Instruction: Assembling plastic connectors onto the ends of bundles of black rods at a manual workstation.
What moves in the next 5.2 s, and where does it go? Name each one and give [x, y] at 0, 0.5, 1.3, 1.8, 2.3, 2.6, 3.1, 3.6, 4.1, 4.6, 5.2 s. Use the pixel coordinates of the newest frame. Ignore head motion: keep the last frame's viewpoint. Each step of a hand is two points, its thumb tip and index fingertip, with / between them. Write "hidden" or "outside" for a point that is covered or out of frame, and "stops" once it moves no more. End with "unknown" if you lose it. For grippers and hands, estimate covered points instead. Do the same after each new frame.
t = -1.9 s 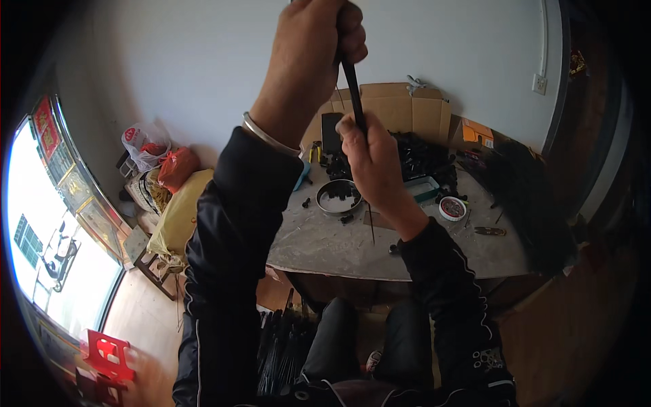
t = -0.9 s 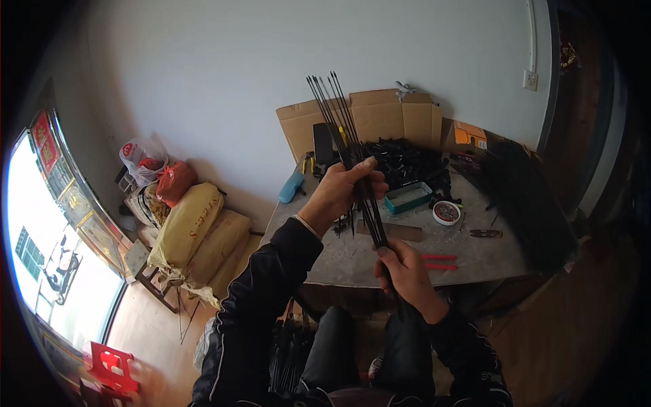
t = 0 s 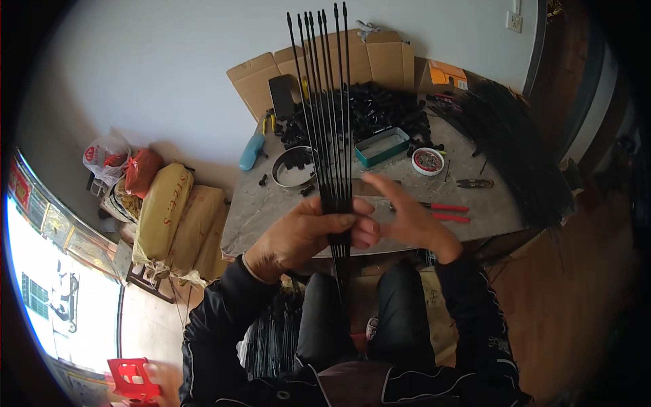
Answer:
bundle of black rods: [336, 183] [349, 218] [347, 210] [342, 194] [339, 203] [346, 205] [347, 208] [346, 209] [347, 213] [348, 217] [346, 219]
left hand: [345, 217]/[364, 206] [356, 252]/[368, 247] [353, 200]/[367, 190] [356, 201]/[367, 192] [356, 196]/[369, 190] [360, 199]/[371, 188] [363, 204]/[373, 190] [363, 205]/[374, 194] [369, 211]/[377, 199] [370, 220]/[376, 202] [368, 229]/[370, 206]
right hand: [371, 228]/[372, 178] [375, 184]/[359, 154] [343, 232]/[338, 220] [382, 150]/[383, 146] [378, 132]/[376, 139] [372, 180]/[372, 175] [372, 181]/[372, 173] [373, 182]/[372, 176] [366, 197]/[377, 181] [362, 204]/[377, 190] [346, 219]/[367, 194]

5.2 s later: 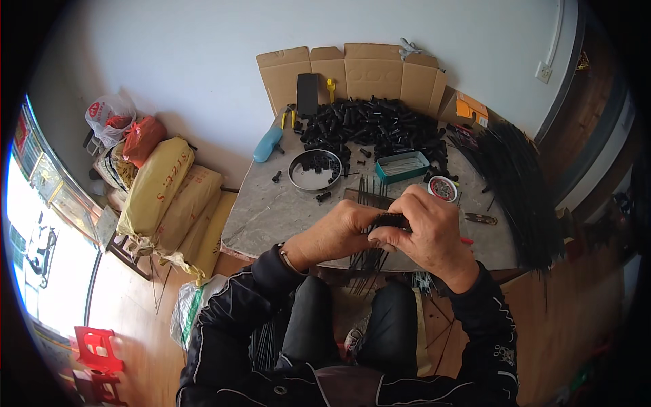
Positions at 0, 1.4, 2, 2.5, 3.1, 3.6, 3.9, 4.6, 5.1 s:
bundle of black rods: [372, 236] [380, 242] [381, 244] stops
thin metal wire: hidden hidden hidden [403, 158] [390, 193] stops
left hand: [389, 248]/[394, 226] [389, 272]/[388, 230] [392, 275]/[384, 224] [385, 290]/[386, 239] unknown
right hand: [374, 236]/[401, 216] [364, 207]/[396, 206] [408, 164]/[410, 162] [410, 158]/[411, 156] [394, 194]/[395, 192] [393, 193]/[394, 190] [393, 193]/[393, 191] [397, 192]/[394, 188] [397, 188]/[395, 178]

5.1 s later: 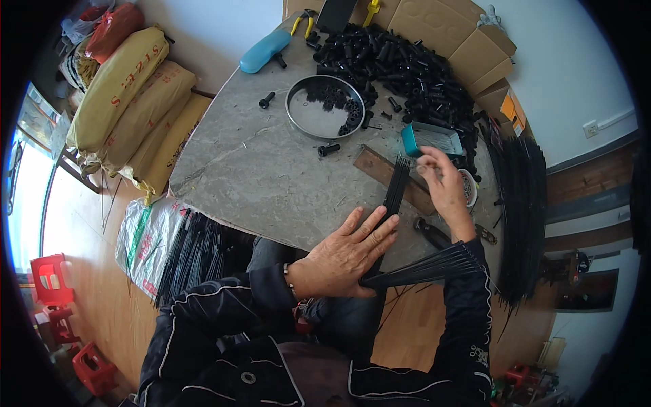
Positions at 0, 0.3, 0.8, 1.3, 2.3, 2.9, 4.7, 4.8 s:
thin metal wire: [474, 259] [474, 260] [475, 260] [470, 271] [460, 292] stops
thin metal wire: hidden hidden hidden hidden hidden [432, 134] [408, 175] [407, 174]
right hand: [422, 167]/[424, 153] [431, 182]/[429, 176] [430, 180]/[429, 175] [425, 171]/[421, 170] [437, 140]/[438, 139] [449, 140]/[447, 132] [420, 177]/[418, 176] [422, 175]/[420, 173]

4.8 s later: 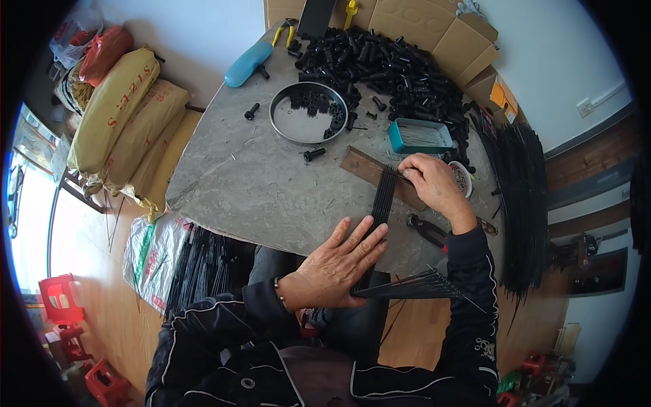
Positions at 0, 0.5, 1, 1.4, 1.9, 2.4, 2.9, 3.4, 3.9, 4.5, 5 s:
bundle of black rods: [373, 250] [374, 250] [375, 250] [377, 245] [292, 271] [301, 336] [352, 238] [316, 296] [388, 354] [346, 339] [339, 345]
thin metal wire: [458, 288] [458, 290] [455, 270] hidden hidden hidden hidden hidden hidden hidden hidden
right hand: [410, 171]/[409, 169] [403, 167]/[401, 153] [420, 166]/[418, 146] [383, 205]/[373, 192] [330, 329]/[324, 323] [318, 352]/[311, 339] [311, 305]/[313, 283] [297, 347]/[297, 341] [491, 355]/[444, 298] [383, 304]/[378, 300] [342, 324]/[335, 310]

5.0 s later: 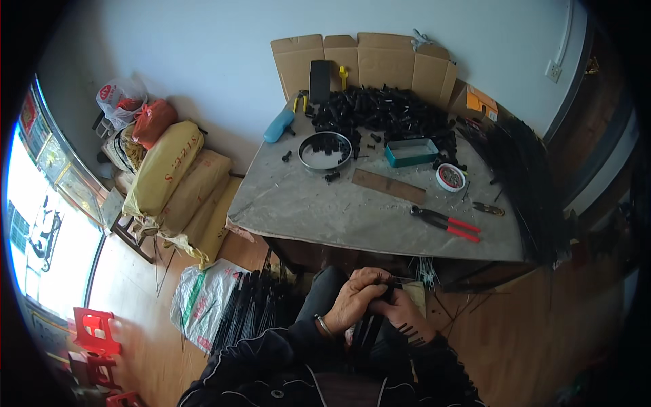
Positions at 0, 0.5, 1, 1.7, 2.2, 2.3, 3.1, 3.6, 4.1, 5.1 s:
bundle of black rods: [370, 324] [376, 302] [386, 294] [388, 305] [379, 301] [373, 305] [362, 314] stops
thin metal wire: hidden hidden hidden hidden [387, 264] [382, 266] [374, 270] [374, 268] hidden hidden
thin metal wire: hidden hidden hidden hidden [388, 272] [384, 273] [374, 278] [374, 275] hidden hidden
black plastic connector: hidden hidden hidden [378, 129] [345, 240] [340, 244] [347, 241] stops
left hand: [380, 289]/[388, 280] [355, 125]/[353, 123] [365, 120]/[363, 118] [374, 135]/[372, 127] [362, 264]/[364, 262] [356, 255]/[362, 252] [364, 254]/[371, 249] [362, 253]/[366, 245] [362, 250]/[366, 248] [366, 252]/[368, 251]
right hand: [371, 303]/[365, 294] [374, 287]/[366, 283] [384, 283]/[377, 277] [384, 289]/[377, 286] [382, 278]/[374, 280] [377, 282]/[368, 283] [363, 287]/[359, 287] stops

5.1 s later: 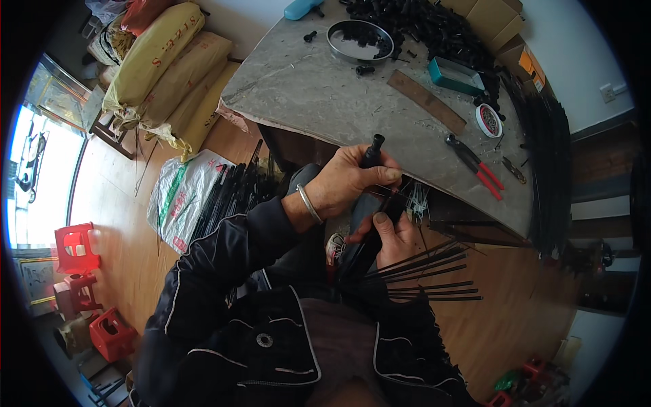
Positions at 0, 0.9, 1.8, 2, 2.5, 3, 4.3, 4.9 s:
bundle of black rods: [370, 242] [376, 230] [374, 224] [379, 224] [383, 249] [369, 257] [370, 251] [374, 253]
thin metal wire: hidden [400, 200] [371, 203] [376, 205] [400, 208] hidden hidden hidden
black plastic connector: [373, 152] [359, 178] [366, 188] [358, 190] [368, 151] [405, 164] [397, 162] [402, 169]
left hand: [396, 174]/[397, 172] [378, 202]/[379, 186] [377, 215]/[378, 203] [375, 209]/[374, 199] [386, 146]/[390, 152] [414, 175]/[416, 165] [401, 170]/[409, 163] [402, 179]/[412, 169]
right hand: [379, 210]/[373, 210] [372, 217]/[377, 207] [372, 224]/[357, 230] [379, 226]/[379, 213] [382, 224]/[384, 206] [384, 218]/[380, 212] [385, 209]/[382, 205] [388, 211]/[384, 207]

